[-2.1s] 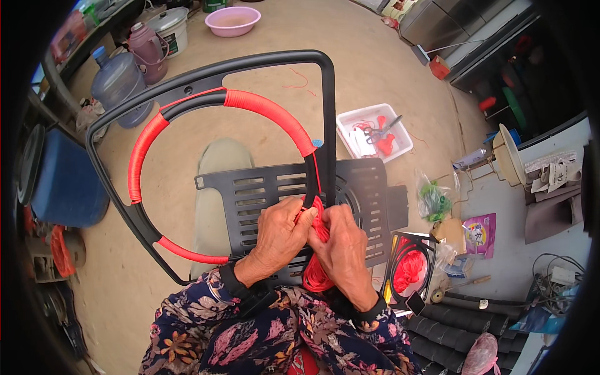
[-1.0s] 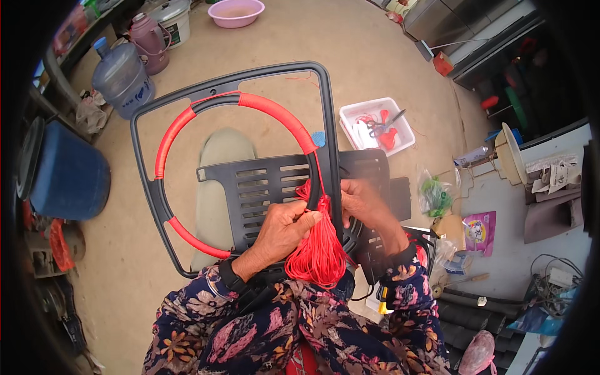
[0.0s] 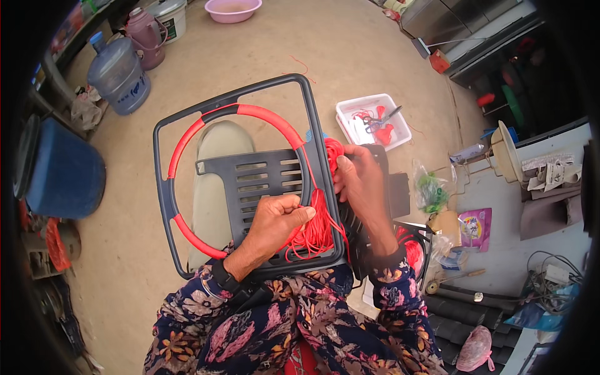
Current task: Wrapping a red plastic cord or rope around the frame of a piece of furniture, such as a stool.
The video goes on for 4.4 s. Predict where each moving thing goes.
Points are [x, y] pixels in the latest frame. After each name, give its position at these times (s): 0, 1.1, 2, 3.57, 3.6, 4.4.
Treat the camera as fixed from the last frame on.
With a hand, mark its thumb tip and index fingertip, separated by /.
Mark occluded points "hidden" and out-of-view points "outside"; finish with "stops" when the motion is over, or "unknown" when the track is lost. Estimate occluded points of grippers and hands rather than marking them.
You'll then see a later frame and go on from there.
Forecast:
black plastic frame with red-wrapped ring: [244, 180] [250, 184] [249, 186] [247, 187] [246, 187] [229, 158]
bundle of red plastic cord: [317, 204] [303, 189] [279, 155] [350, 277] [341, 278] [315, 213]
left hand: [312, 211]/[302, 222] [315, 212]/[316, 224] [316, 215]/[310, 231] [305, 202]/[309, 213] [305, 201]/[309, 214] [309, 184]/[299, 202]
right hand: [336, 161]/[340, 158] [314, 184]/[309, 176] [281, 130]/[279, 134] [367, 259]/[350, 256] [359, 264]/[343, 259] [320, 220]/[328, 207]

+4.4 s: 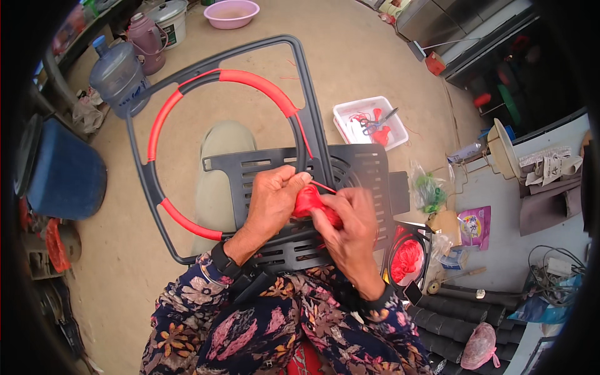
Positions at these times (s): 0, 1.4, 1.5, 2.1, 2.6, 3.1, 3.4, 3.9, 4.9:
black plastic frame with red-wrapped ring: [231, 155] [237, 159] [239, 157] [253, 156] [247, 157] [248, 157] [233, 167] [244, 171] [246, 178]
bundle of red plastic cord: [314, 206] [313, 225] [314, 225] [315, 226] [297, 187] [273, 145] [464, 153] [489, 281] [337, 195]
left hand: [308, 179]/[299, 197] [313, 198]/[301, 203] [314, 198]/[303, 203] [319, 209]/[314, 206] [316, 209]/[304, 215] [316, 207]/[305, 210] [306, 191]/[295, 204] [301, 183]/[309, 191] [303, 189]/[309, 205]
right hand: [319, 213]/[327, 200] [332, 200]/[334, 183] [330, 186]/[329, 170] [314, 183]/[312, 179] [270, 156]/[267, 141] [272, 138]/[275, 133] [493, 110]/[466, 104] [509, 266]/[500, 263] [326, 193]/[323, 183]

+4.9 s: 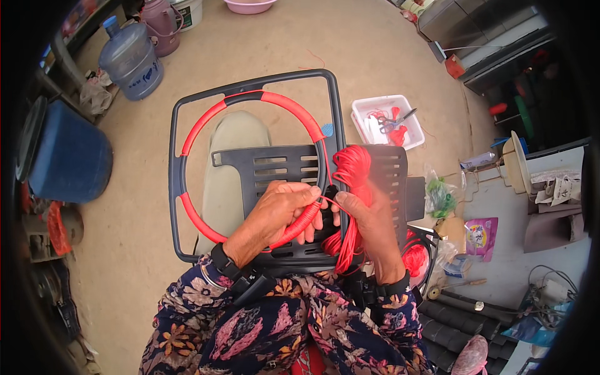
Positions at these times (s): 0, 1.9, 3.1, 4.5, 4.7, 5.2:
black plastic frame with red-wrapped ring: [255, 172] [262, 166] [276, 135] [274, 152] [270, 147] [265, 160]
bundle of red plastic cord: [352, 197] [383, 228] [333, 230] [330, 240] [365, 190] [445, 253]
left hand: [315, 188]/[321, 206] [312, 197]/[311, 213] [340, 195]/[332, 197] [326, 204]/[327, 212] [310, 187]/[316, 193] [295, 172]/[299, 188]
right hand: [340, 194]/[337, 183] [381, 220]/[385, 214] [333, 229]/[344, 219] [354, 191]/[337, 187] [409, 170]/[392, 169] [476, 244]/[467, 248]

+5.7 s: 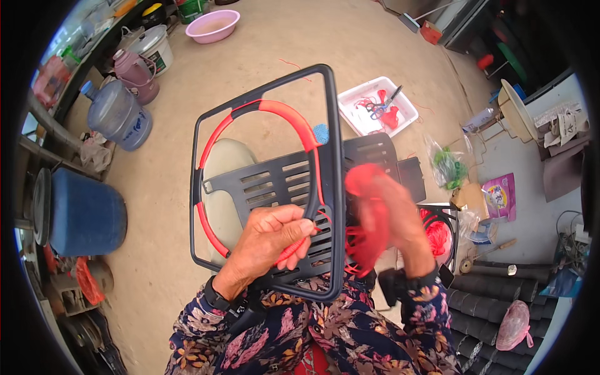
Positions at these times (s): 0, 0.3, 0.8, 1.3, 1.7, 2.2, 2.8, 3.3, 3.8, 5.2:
black plastic frame with red-wrapped ring: [262, 186] [265, 191] [261, 192] [254, 188] [248, 182] [241, 179] [220, 173] [222, 175] [238, 183] [247, 198]
bundle of red plastic cord: [367, 216] [311, 200] [299, 202] [441, 220] [479, 264] [366, 230] [313, 218] [312, 221] [326, 239] [313, 141]
left hand: [310, 220]/[313, 233] [325, 231]/[323, 246] [324, 225]/[324, 237] [313, 199]/[314, 211] [298, 176]/[305, 181] [306, 183]/[312, 195] [305, 183]/[294, 193] [303, 187]/[294, 195] [309, 200]/[305, 214] [309, 204]/[302, 222]
right hand: [380, 178]/[364, 186] [306, 172]/[303, 162] [297, 194]/[308, 183] [484, 171]/[447, 183] [502, 245]/[492, 239] [373, 237]/[377, 223] [314, 230]/[316, 205] [315, 207]/[317, 192] [323, 181]/[326, 192] [356, 108]/[326, 110]

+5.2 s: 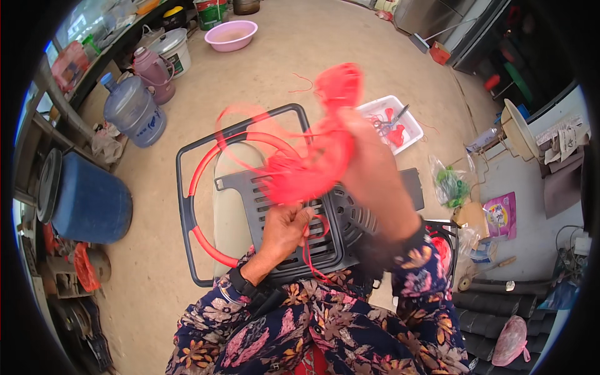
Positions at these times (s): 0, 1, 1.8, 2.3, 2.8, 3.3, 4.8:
black plastic frame with red-wrapped ring: [255, 199] [251, 195] [228, 176] [243, 186] [267, 188] [273, 190] [272, 196]
bundle of red plastic cord: [321, 145] [368, 233] [314, 229] [314, 236] [320, 247] [335, 195] [270, 178]
left hand: [312, 208]/[305, 225] [301, 197]/[309, 206] [300, 198]/[289, 208] [290, 193]/[287, 208] [300, 203]/[301, 212] [309, 212]/[301, 223] [320, 215]/[323, 226]
right hand: [359, 117]/[333, 119] [380, 242]/[380, 212] [308, 221]/[313, 202] [311, 211]/[315, 201] [318, 200]/[316, 209] [341, 161]/[345, 161] [279, 189]/[279, 168]

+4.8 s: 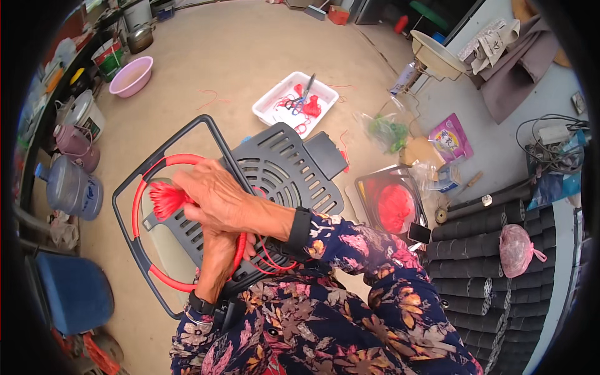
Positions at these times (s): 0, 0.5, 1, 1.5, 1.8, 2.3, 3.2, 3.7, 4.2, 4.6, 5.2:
black plastic frame with red-wrapped ring: [192, 217] [192, 207] [188, 213] [188, 218] [185, 221] [183, 220] [180, 218] [175, 220] [176, 223] [178, 225] [175, 232]
bundle of red plastic cord: [183, 202] [391, 166] [300, 171] [252, 198] [248, 199] [259, 202] [415, 193] [443, 157] [463, 172] [285, 218] [283, 231]
left hand: [242, 216]/[250, 225] [235, 203]/[243, 214] [247, 217]/[235, 228] [237, 235]/[244, 237] [232, 234]/[244, 233] [222, 227]/[235, 225] [215, 199]/[228, 203] [220, 206]/[233, 208] [221, 205]/[234, 214] [218, 203]/[233, 215] [221, 213]/[235, 225]
right hand: [194, 209]/[186, 189] [413, 132]/[391, 122] [295, 163]/[295, 156] [240, 212]/[219, 195] [228, 210]/[217, 204] [248, 207]/[244, 198] [439, 157]/[429, 156] [476, 122]/[468, 130] [505, 129]/[486, 121] [268, 223]/[271, 218] [265, 234]/[272, 237]

